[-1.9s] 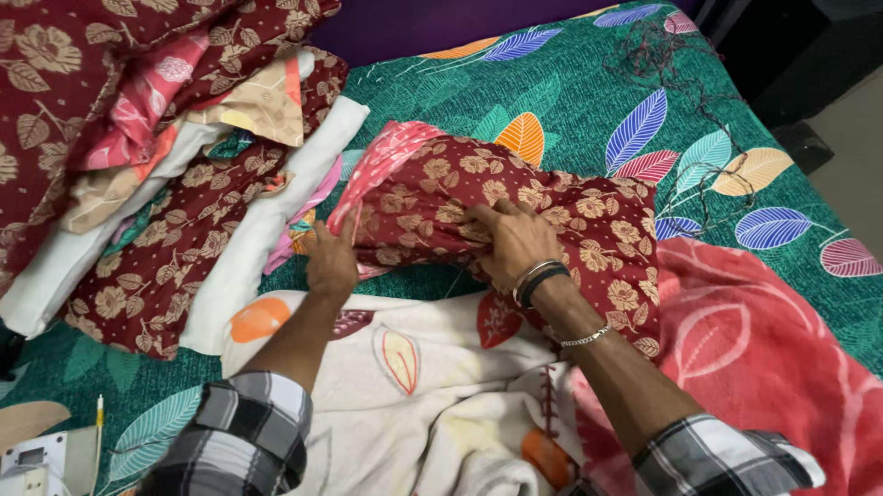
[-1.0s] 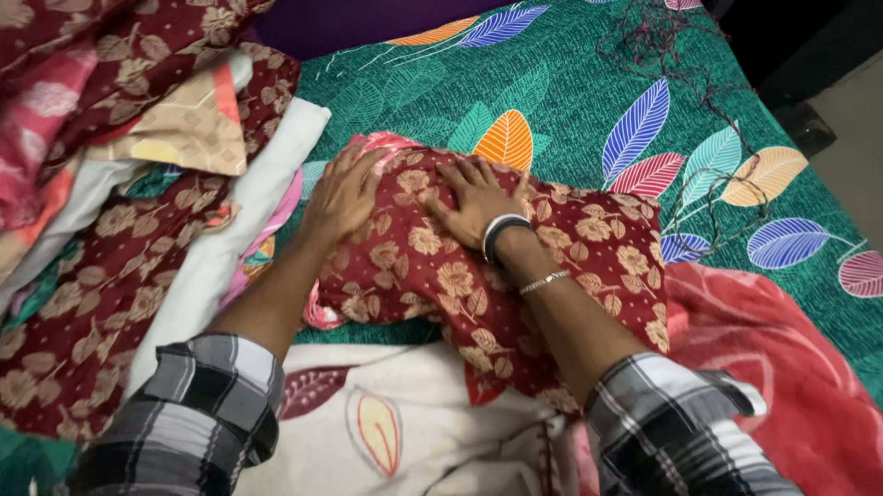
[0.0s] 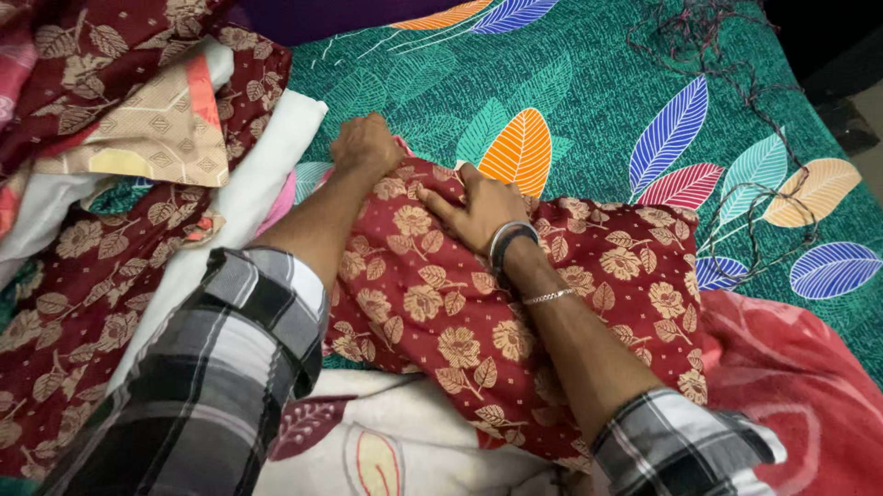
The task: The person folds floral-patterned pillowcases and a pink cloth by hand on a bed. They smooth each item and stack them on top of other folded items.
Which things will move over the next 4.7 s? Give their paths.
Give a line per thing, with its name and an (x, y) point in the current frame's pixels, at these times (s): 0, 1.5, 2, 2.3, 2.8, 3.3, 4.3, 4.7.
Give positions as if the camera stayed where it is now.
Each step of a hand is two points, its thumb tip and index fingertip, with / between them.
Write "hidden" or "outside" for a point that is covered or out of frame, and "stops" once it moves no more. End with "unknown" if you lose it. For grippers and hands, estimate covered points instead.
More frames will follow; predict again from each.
maroon floral pillow: (504, 292) (499, 337) (492, 335) (492, 325) (484, 323) (485, 313) (478, 338) (513, 258)
pink floral pillowcase: (400, 147) (296, 230) (287, 223) (273, 221) (278, 203) (275, 194) (275, 194) (281, 223)
left hand: (399, 155)/(378, 135) (297, 357)/(283, 277) (288, 336)/(266, 275) (271, 325)/(261, 276) (272, 256)/(274, 240) (311, 233)/(280, 257) (289, 287)/(275, 275) (269, 285)/(256, 283)
right hand: (420, 193)/(461, 192) (368, 373)/(347, 308) (383, 354)/(378, 341) (394, 371)/(397, 351) (387, 311)/(402, 266) (421, 267)/(438, 214) (651, 266)/(720, 255) (694, 204)/(726, 179)

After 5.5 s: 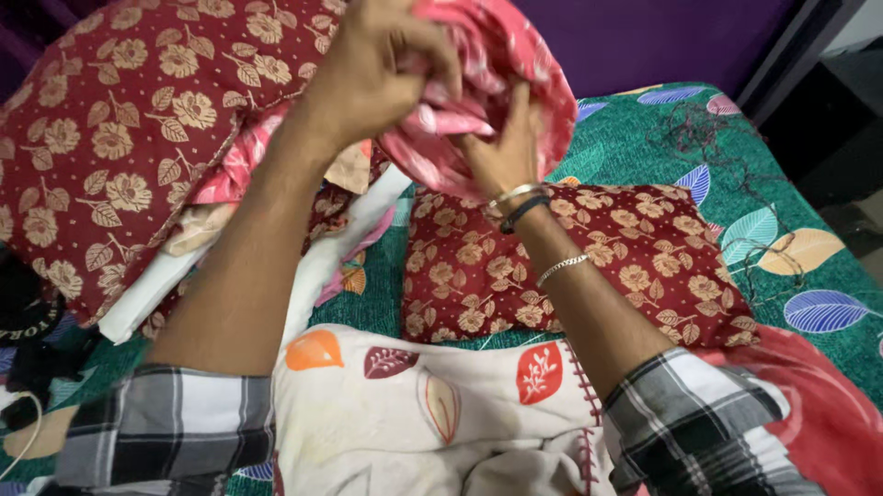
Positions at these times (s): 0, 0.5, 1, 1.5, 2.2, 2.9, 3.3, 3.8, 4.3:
pink floral pillowcase: (483, 96) (491, 146) (499, 162) (488, 138) (482, 167) (487, 153) (489, 147) (476, 125) (426, 163)
left hand: (424, 71)/(453, 79) (391, 147)/(380, 132) (362, 153)/(397, 117) (363, 40)/(322, 78) (452, 66)/outside (361, 98)/(378, 55) (317, 25)/(356, 37) outside/(299, 5) outside
right hand: (450, 127)/(513, 66) (560, 127)/(623, 98) (652, 130)/(664, 117) (676, 30)/(658, 4) (535, 56)/(506, 26) (613, 118)/(605, 66) (651, 47)/(650, 31) outside (397, 71)/(388, 5)

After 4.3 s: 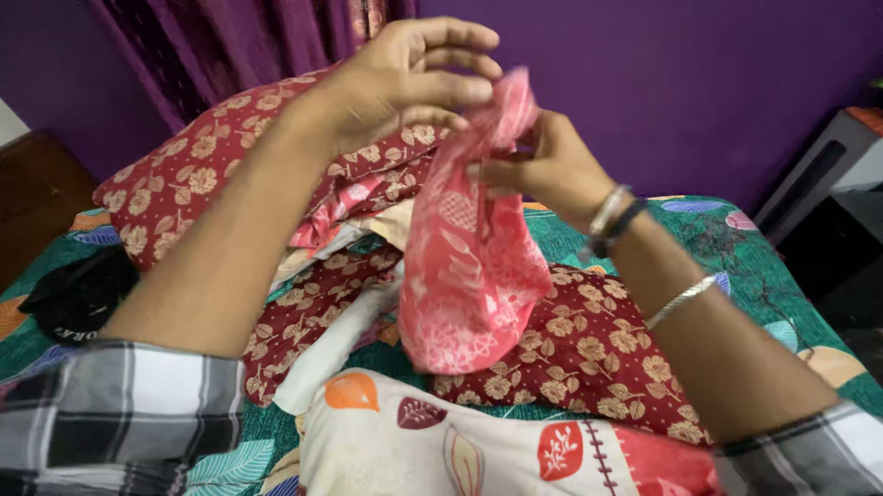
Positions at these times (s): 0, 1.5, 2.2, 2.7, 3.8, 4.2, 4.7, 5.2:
maroon floral pillow: (573, 344) (573, 344) (573, 344) (573, 344) (597, 340) (588, 339) (556, 343) (561, 348)
pink floral pillowcase: (472, 241) (275, 131) (283, 147) (271, 145) stops
left hand: (476, 94)/(486, 42) (174, 121)/(172, 85) (210, 133)/(132, 100) (389, 188)/(366, 147) (478, 343)/(471, 335) (471, 320)/(458, 304) (433, 325)/(415, 305) (538, 336)/(527, 302)
right hand: (482, 174)/(479, 127) (293, 96)/(292, 74) (301, 145)/(328, 90) (432, 217)/(459, 187) (677, 331)/(720, 322) (699, 340)/(737, 350) (656, 330)/(689, 312) (535, 340)/(542, 308)

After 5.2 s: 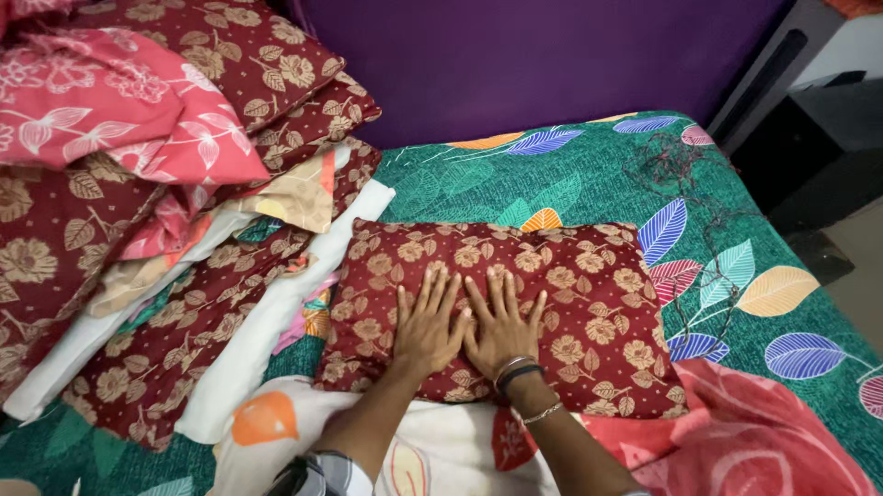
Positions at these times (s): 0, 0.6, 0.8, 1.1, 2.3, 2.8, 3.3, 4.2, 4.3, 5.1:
maroon floral pillow: (499, 314) (499, 314) (499, 314) (499, 314) (505, 352) (511, 300) (507, 313) (509, 319) (508, 316) (522, 284)
left hand: (469, 309)/(457, 271) (464, 274)/(453, 250) (456, 265)/(447, 242) (448, 246)/(432, 221) (457, 313)/(405, 305) (462, 246)/(429, 215) (456, 315)/(436, 278) (437, 300)/(409, 267) (436, 299)/(411, 267) (415, 219)/(408, 217)
right hand: (466, 314)/(472, 276) (467, 276)/(477, 250) (474, 258)/(485, 240) (478, 245)/(499, 226) (472, 320)/(503, 285) (489, 282)/(541, 217) (502, 310)/(515, 272) (548, 307)/(572, 272) (545, 301)/(569, 272) (582, 223)/(602, 238)

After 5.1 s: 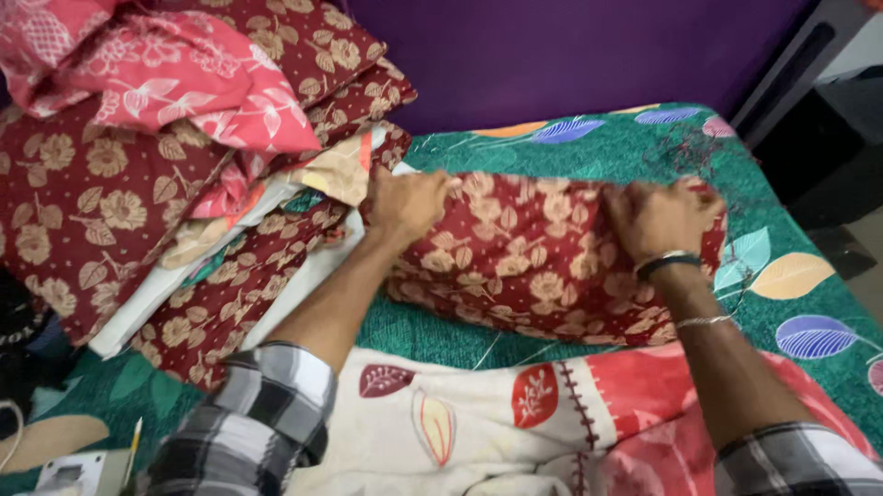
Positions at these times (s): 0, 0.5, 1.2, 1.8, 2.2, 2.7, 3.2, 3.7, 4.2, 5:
maroon floral pillow: (545, 255) (530, 280) (521, 284) (521, 284) (521, 284) (525, 306) (526, 313) (526, 318) (535, 299) (540, 272)
left hand: (448, 189)/(441, 189) (415, 242)/(398, 257) (495, 236)/(479, 201) (493, 253)/(477, 223) (478, 227)/(454, 212) (485, 238)/(467, 218) (469, 257)/(431, 260) (465, 247)/(445, 246) (480, 259)/(458, 240) (492, 212)/(452, 209)
right hand: (606, 198)/(624, 214) (654, 247)/(670, 275) (535, 241)/(551, 211) (513, 247)/(524, 226) (532, 217)/(546, 215) (538, 252)/(560, 262) (559, 297)/(574, 247) (542, 278)/(585, 286) (549, 277)/(582, 258) (582, 226)/(598, 227)

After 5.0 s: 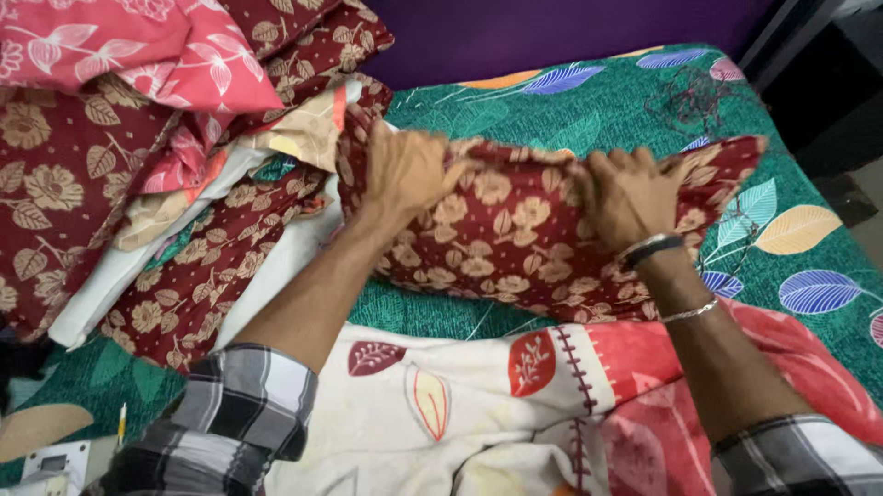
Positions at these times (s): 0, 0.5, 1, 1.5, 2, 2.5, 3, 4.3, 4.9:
maroon floral pillow: (531, 227) (535, 232) (540, 243) (564, 159) (522, 268) (530, 262) (530, 262) (524, 261) (519, 266)
left hand: (477, 164)/(433, 163) (488, 183)/(442, 175) (498, 243)/(459, 210) (494, 71)/(467, 95) (447, 194)/(434, 192) (497, 238)/(481, 197) (499, 240)/(482, 198) (392, 225)/(394, 236) (403, 233)/(405, 235)
right hand: (577, 174)/(594, 175) (569, 188)/(588, 183) (562, 227)/(584, 210) (641, 101)/(651, 111) (553, 217)/(569, 211) (516, 235)/(536, 196) (519, 233)/(540, 194) (684, 224)/(688, 234) (658, 224)/(661, 235)

